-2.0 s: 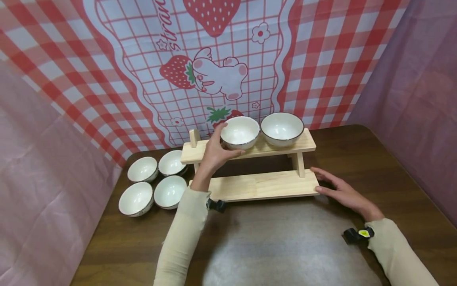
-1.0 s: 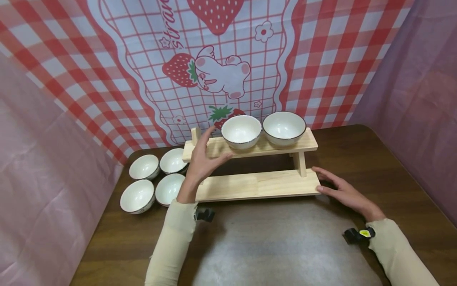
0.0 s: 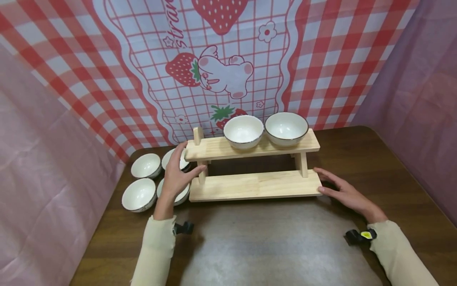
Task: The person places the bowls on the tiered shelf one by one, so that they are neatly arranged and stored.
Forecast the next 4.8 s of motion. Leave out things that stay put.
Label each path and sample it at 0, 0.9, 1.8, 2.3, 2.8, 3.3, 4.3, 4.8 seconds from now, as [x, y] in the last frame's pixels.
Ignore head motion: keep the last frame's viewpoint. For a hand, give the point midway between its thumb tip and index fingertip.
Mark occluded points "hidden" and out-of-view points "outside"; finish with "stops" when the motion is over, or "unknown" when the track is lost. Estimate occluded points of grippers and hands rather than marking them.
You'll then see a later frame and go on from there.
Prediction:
left hand: [200, 154] [165, 167] [143, 187] [144, 198] [148, 203] [149, 206] [148, 209] [146, 209]

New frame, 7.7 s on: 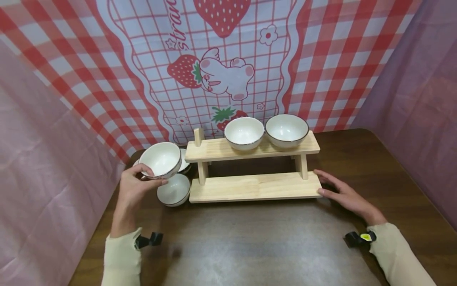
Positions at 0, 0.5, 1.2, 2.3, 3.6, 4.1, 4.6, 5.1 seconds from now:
white ceramic bowl with dark rim: [161, 161] [171, 155] [186, 146] [202, 140] stops
left hand: [165, 178] [174, 172] [189, 162] [205, 156] [210, 150] [204, 146] [187, 149] [174, 158]

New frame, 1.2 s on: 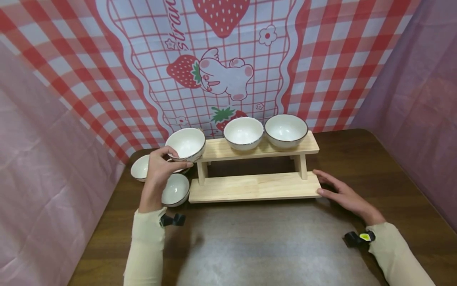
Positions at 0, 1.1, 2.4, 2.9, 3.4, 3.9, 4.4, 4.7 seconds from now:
white ceramic bowl with dark rim: [186, 146] [202, 140] stops
left hand: [189, 162] [205, 156] [210, 150] [203, 146] [187, 149] [173, 159] [164, 172] [166, 181]

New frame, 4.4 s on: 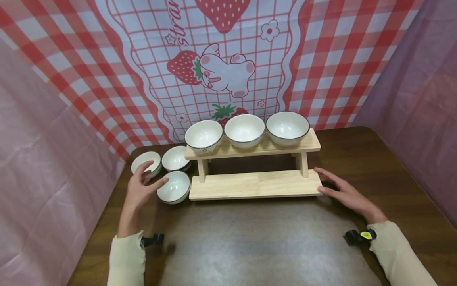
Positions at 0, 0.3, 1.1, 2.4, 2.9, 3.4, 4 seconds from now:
left hand: [165, 169] [166, 178] [171, 189] [179, 194] [179, 199] stops

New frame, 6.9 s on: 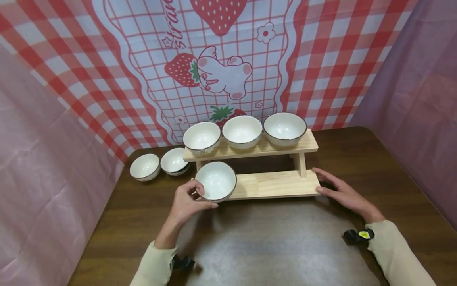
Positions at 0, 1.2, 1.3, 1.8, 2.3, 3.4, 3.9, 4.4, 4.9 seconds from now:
pale blue-white bowl with dark rim: [216, 182] [252, 178] [256, 178] [272, 178] [284, 178] [290, 176] stops
left hand: [214, 198] [248, 194] [252, 194] [267, 194] [280, 193] [288, 190] [290, 183] [283, 178] [273, 176]

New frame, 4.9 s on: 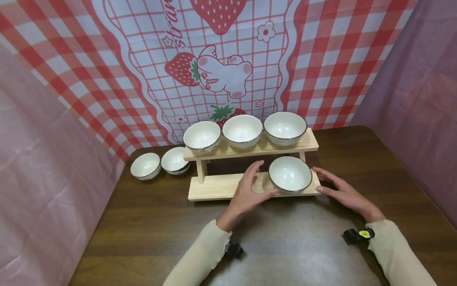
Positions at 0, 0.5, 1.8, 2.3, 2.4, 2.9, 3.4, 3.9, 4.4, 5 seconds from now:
left hand: [273, 175] [251, 175] [192, 178] [169, 174] [165, 175] [155, 174] [150, 174] [150, 173] [153, 174] [156, 174]

